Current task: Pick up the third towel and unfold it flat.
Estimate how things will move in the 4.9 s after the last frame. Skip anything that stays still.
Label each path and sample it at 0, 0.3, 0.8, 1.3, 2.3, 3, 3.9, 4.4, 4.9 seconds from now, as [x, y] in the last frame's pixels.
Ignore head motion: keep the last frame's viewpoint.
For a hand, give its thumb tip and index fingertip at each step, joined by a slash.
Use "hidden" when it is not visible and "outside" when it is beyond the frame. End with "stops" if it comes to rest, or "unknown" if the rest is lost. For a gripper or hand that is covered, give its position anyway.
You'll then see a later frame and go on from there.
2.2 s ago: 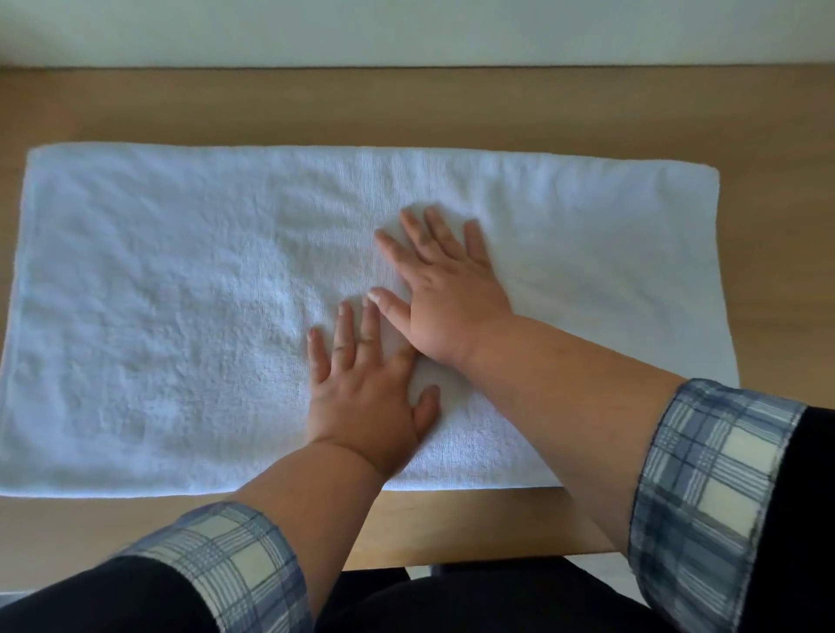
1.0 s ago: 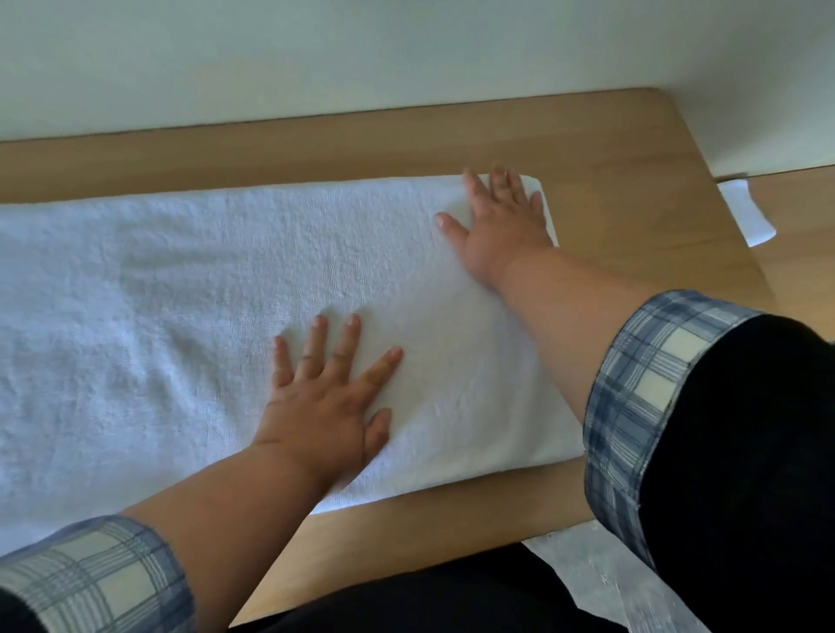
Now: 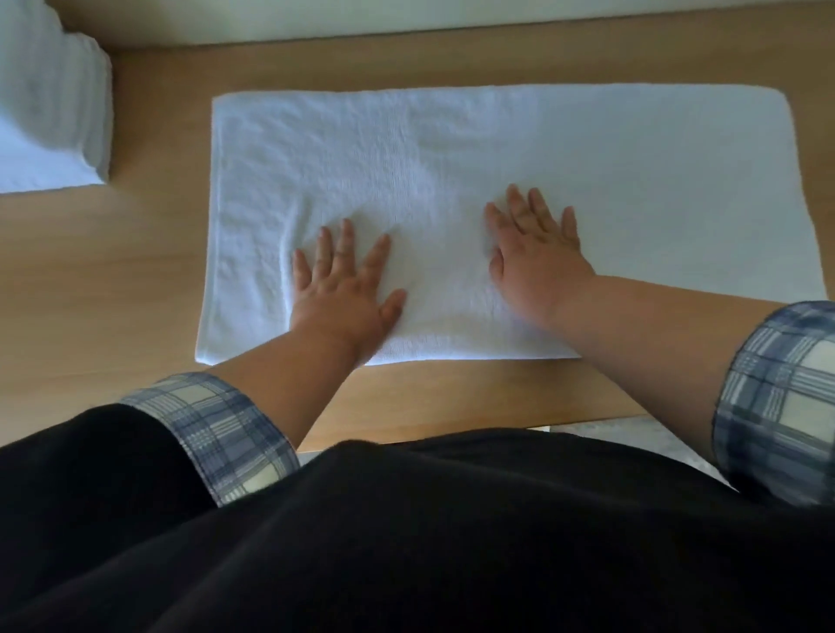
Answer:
large white embossed towel: [509, 219] [509, 219] [509, 219] [509, 219] [509, 219] [559, 219] [560, 214] [589, 217] [583, 222]
left hand: [399, 287]/[380, 231] [309, 321]/[285, 268] [431, 359]/[459, 320] [681, 353]/[696, 308] [805, 362]/[788, 315] [823, 316]/outside outside outside outside/[833, 272]
right hand: [492, 249]/[491, 202] [421, 370]/[418, 299] [534, 385]/[528, 321] [811, 326]/[772, 294] [812, 262]/[797, 245] outside [815, 217]/[776, 177] outside/[824, 82] [786, 53]/[821, 22]

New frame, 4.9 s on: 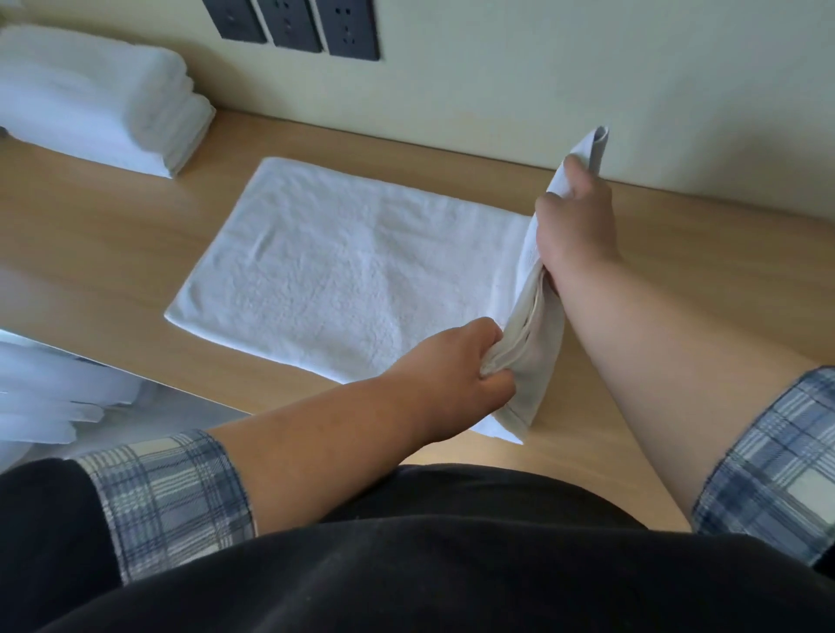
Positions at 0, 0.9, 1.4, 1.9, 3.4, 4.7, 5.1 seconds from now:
large white embossed towel: [404, 287] [340, 260] [319, 263] [348, 280] stops
left hand: [507, 373]/[503, 364] [166, 290]/[163, 293] [222, 313]/[250, 294] [272, 259]/[280, 247] [322, 320]/[334, 274] [306, 298]/[314, 254] [327, 295]/[341, 261]
right hand: [556, 216]/[565, 201] [241, 187]/[256, 160] [311, 224]/[305, 214] [357, 263]/[385, 236] [341, 275]/[360, 244] [338, 276]/[364, 244] [336, 272]/[359, 239]

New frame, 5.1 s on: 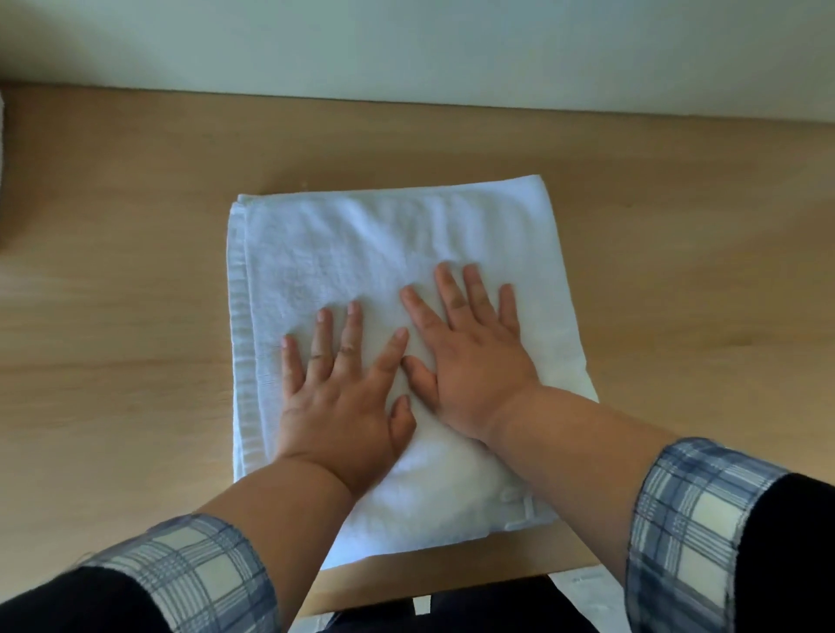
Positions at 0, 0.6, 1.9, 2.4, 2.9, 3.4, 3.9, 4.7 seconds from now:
large white embossed towel: [407, 359] [407, 359] [407, 359] [423, 363] [440, 443] [436, 333] [428, 313] [427, 311]
left hand: [404, 394]/[394, 329] [399, 400]/[390, 333] [405, 562]/[409, 472] [283, 513]/[328, 462] [227, 567]/[227, 530] [226, 273]/[236, 278] [277, 235]/[235, 177] [418, 280]/[394, 205]
right hand: [406, 355]/[409, 288] [356, 271]/[364, 210] [475, 540]/[502, 417] [574, 486]/[545, 427] [648, 572]/[661, 537] [632, 267]/[615, 271] [569, 230]/[561, 241] [448, 286]/[465, 226]

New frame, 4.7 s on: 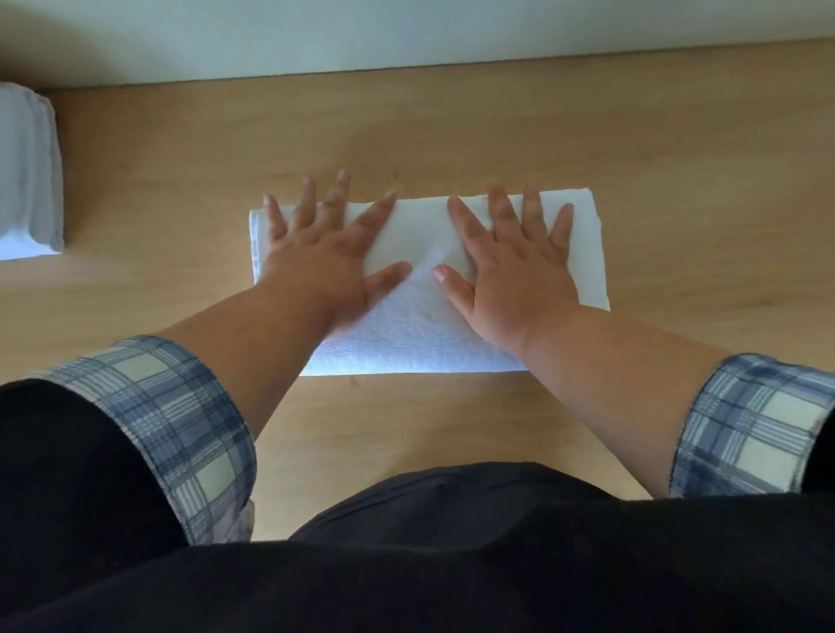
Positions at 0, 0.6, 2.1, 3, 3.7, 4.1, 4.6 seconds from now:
large white embossed towel: [428, 285] [428, 285] [414, 292] [391, 356] outside outside outside
left hand: [410, 257]/[389, 183] [405, 257]/[388, 190] [298, 289]/[297, 275] [231, 354]/[232, 325] outside outside outside
right hand: [440, 261]/[459, 198] [438, 258]/[459, 195] [557, 295]/[554, 266] [542, 320]/[525, 289] [51, 359]/outside outside outside

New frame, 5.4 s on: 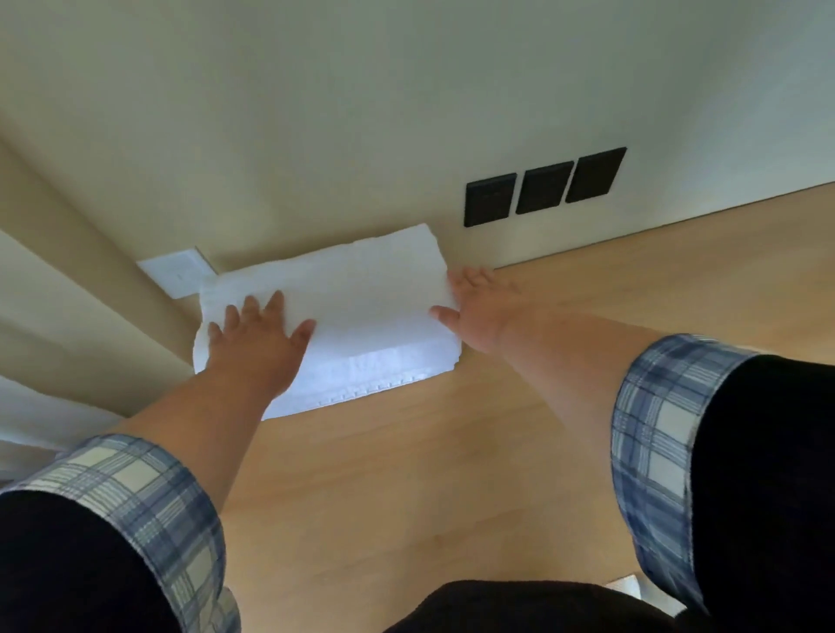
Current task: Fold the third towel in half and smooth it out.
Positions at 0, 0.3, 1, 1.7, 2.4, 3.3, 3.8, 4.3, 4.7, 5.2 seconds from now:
left hand: [306, 320]/[275, 290] [488, 308]/[463, 263] outside outside outside outside outside outside outside outside
right hand: [435, 303]/[455, 264] [603, 290]/[620, 249] outside outside outside outside outside outside outside outside

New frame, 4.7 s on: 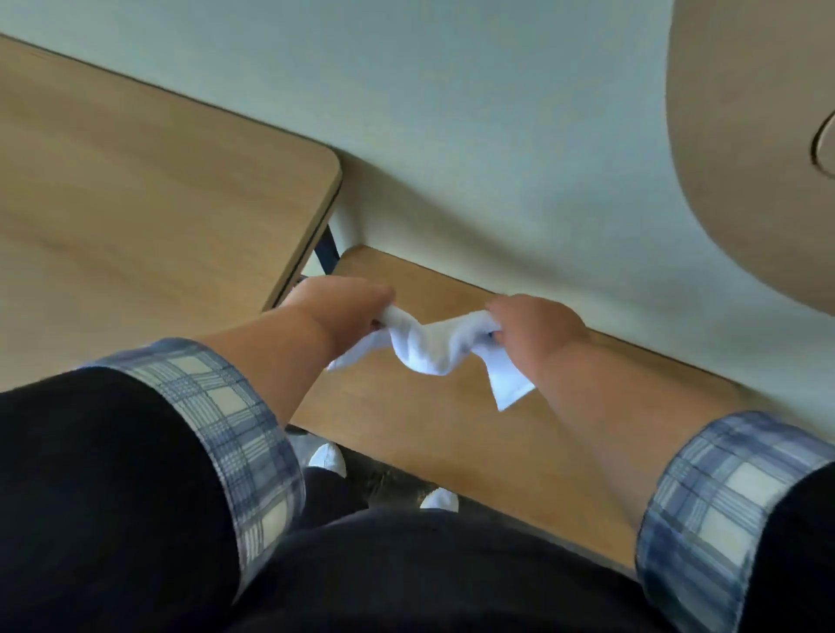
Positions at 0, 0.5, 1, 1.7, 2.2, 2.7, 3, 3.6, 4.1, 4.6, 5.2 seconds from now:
small white hand towel: [433, 343] [232, 311] outside outside outside outside outside outside outside outside outside
left hand: [370, 316]/[365, 315] [49, 323]/[53, 317] outside outside outside outside outside outside outside outside outside
right hand: [508, 370]/[505, 334] [349, 258]/[380, 249] outside outside outside outside outside outside outside outside outside

